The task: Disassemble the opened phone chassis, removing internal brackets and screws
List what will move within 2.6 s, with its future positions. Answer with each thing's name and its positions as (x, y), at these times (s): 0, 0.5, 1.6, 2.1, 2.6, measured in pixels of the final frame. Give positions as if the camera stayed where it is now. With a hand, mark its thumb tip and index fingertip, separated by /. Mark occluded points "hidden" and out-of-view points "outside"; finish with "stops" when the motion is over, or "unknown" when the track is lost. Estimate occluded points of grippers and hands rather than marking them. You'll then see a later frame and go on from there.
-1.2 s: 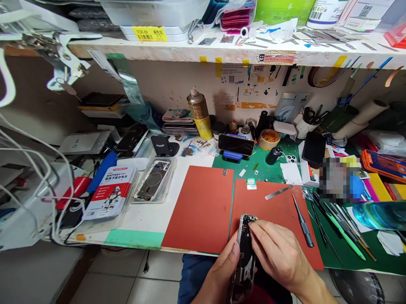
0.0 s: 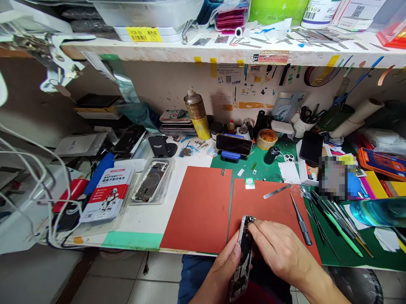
opened white phone chassis with black charging coil: (243, 258) (244, 258) (242, 253) (241, 251) (234, 238)
left hand: (238, 241)/(247, 227) (237, 241)/(249, 226) (227, 241)/(242, 230) (227, 239)/(240, 228) (219, 229)/(222, 215)

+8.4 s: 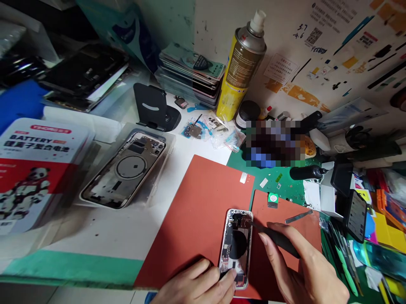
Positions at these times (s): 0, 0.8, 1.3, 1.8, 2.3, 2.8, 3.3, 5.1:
dark gray precision screwdriver: (274, 236) (267, 237) (270, 235) (273, 232) (275, 229) (277, 233) (299, 229) (305, 249)
right hand: (276, 239)/(275, 229) (274, 250)/(265, 237) (269, 242)/(266, 235) (270, 238)/(265, 229) (270, 233)/(267, 225) (271, 236)/(272, 223) (302, 225)/(308, 212) (313, 248)/(319, 237)

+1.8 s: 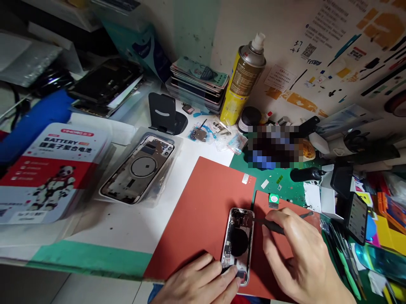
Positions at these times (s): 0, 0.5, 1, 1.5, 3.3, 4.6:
dark gray precision screwdriver: (273, 226) (275, 224) (276, 227) (298, 225) (304, 247) (292, 247)
right hand: (270, 232)/(265, 223) (270, 228)/(267, 220) (271, 230)/(271, 218) (300, 221)/(306, 211) (312, 244)/(318, 235) (288, 249)/(296, 240)

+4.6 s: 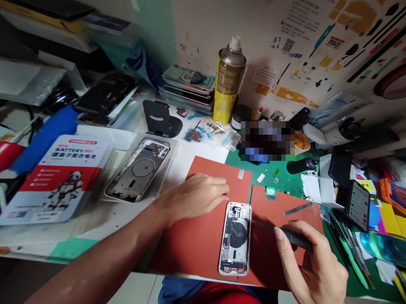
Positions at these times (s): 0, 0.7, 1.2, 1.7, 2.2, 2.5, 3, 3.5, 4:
dark gray precision screwdriver: (284, 234) (274, 229) (271, 229) (261, 230) (260, 228) (261, 229) (262, 229) (259, 226) (263, 226)
left hand: (227, 195)/(221, 200) (224, 201)/(220, 204) (224, 203)/(220, 204) (225, 203)/(220, 204) (219, 185)/(234, 180) (220, 186)/(232, 181) (220, 181)/(229, 179) (226, 193)/(222, 197) (228, 194)/(225, 200)
right hand: (281, 236)/(287, 227) (271, 232)/(277, 223) (268, 229)/(272, 222) (259, 236)/(255, 230) (259, 233)/(256, 228) (262, 235)/(259, 230) (261, 233)/(257, 227) (261, 231)/(257, 224) (264, 229)/(266, 218)

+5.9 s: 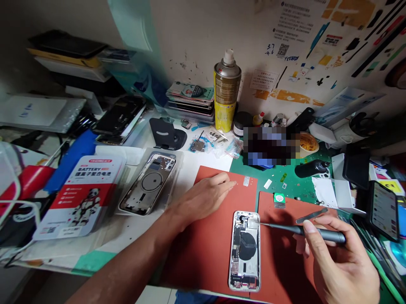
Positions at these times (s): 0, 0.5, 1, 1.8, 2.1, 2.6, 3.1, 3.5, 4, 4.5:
dark gray precision screwdriver: (303, 231) (291, 245) (289, 243) (267, 238) (269, 242) (271, 239) (272, 238) (273, 238) (283, 238) (277, 206)
left hand: (225, 188)/(233, 192) (234, 200)/(232, 206) (233, 200)/(232, 206) (233, 200)/(229, 208) (233, 201)/(230, 207) (232, 201)/(228, 208) (231, 201)/(228, 209) (231, 202)/(227, 209) (231, 201)/(230, 209) (240, 202)/(243, 206)
right hand: (305, 225)/(315, 225) (286, 244)/(292, 238) (285, 245)/(290, 238) (273, 247)/(265, 242) (274, 249)/(265, 244) (270, 248)/(267, 239) (271, 244)/(267, 238) (270, 243)/(267, 234) (279, 240)/(281, 233) (281, 199)/(289, 200)

